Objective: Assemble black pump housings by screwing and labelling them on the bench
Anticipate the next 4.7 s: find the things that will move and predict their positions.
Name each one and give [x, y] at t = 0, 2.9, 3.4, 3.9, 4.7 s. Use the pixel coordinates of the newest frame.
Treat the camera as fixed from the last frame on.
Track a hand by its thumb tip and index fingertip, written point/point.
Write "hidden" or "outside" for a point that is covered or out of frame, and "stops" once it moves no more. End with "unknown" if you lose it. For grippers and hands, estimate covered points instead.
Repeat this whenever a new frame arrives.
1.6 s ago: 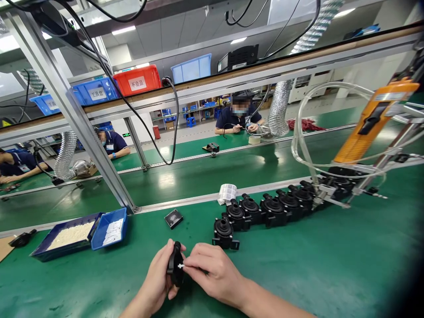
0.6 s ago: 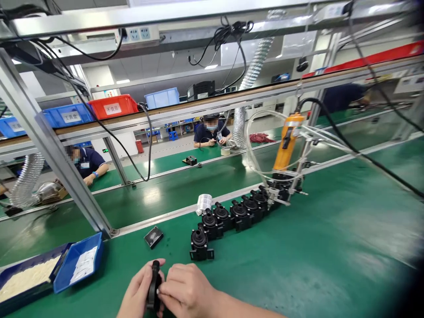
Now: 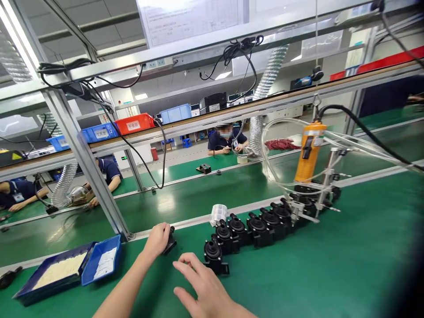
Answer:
right hand: [183, 293]/[173, 267] [102, 256]/[105, 254] [101, 254]/[106, 258] [175, 295]/[177, 293] [181, 286]/[182, 292]

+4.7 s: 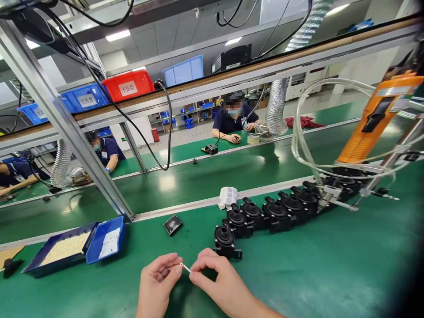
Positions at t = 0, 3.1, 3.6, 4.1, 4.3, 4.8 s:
black pump cover: hidden hidden hidden [142, 276] [178, 254] [183, 268]

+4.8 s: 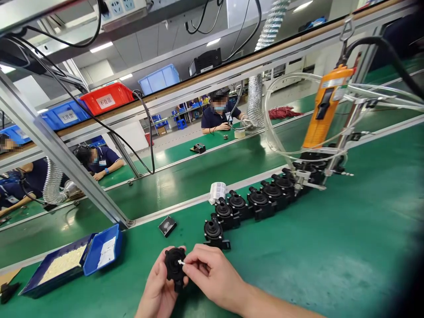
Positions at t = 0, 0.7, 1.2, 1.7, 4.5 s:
black pump cover: [175, 264] [177, 266] [181, 270] [176, 264] hidden
small white shaft: [182, 262] [183, 265] [186, 272] [184, 267] hidden
left hand: [165, 260]/[173, 249] [168, 259]/[176, 253] [175, 280]/[176, 267] [167, 255]/[171, 243] [78, 245]/[75, 247]
right hand: [185, 267]/[185, 273] [187, 268]/[186, 278] [188, 274]/[199, 284] [183, 271]/[185, 270] unknown

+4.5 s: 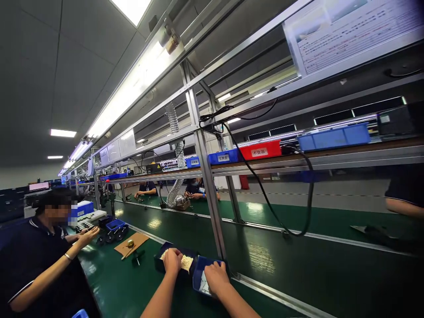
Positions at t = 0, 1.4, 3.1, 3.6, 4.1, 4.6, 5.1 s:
left hand: [182, 254]/[178, 253] outside [120, 311]/[116, 307] unknown

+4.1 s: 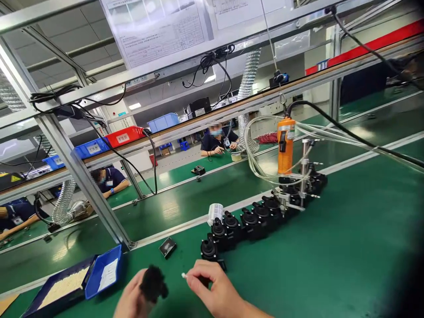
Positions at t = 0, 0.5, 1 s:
black pump cover: [153, 284] [178, 275] [181, 277]
left hand: [160, 265]/[163, 267] [174, 265]/[177, 269] [172, 267]/[181, 266]

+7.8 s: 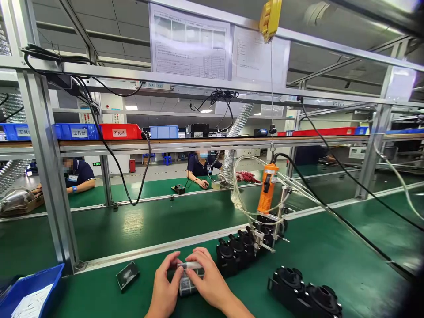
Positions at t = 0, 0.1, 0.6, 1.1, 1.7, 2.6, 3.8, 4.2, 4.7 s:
roll of silver labels: [189, 277] [189, 280] [189, 276] [187, 264] [187, 264] [187, 264] [183, 262] [181, 272] [182, 277]
black pump housing: hidden hidden hidden outside [171, 292] [170, 293] outside stops
small silver label: hidden hidden hidden [194, 247] [175, 298] [174, 306] hidden hidden hidden
left hand: [182, 265]/[181, 253] [181, 265]/[180, 253] [186, 282]/[181, 248] outside/[198, 301] [170, 284]/[165, 263] [171, 282]/[166, 263] [181, 264]/[172, 246] [183, 278]/[183, 262] [181, 268]/[181, 269]
right hand: [189, 269]/[186, 265] [188, 267]/[186, 265] [189, 259]/[190, 267] [196, 253]/[194, 252] [175, 289]/[184, 301] [173, 297]/[182, 307] [193, 271]/[191, 270] [192, 272]/[188, 263] [188, 268]/[187, 270]

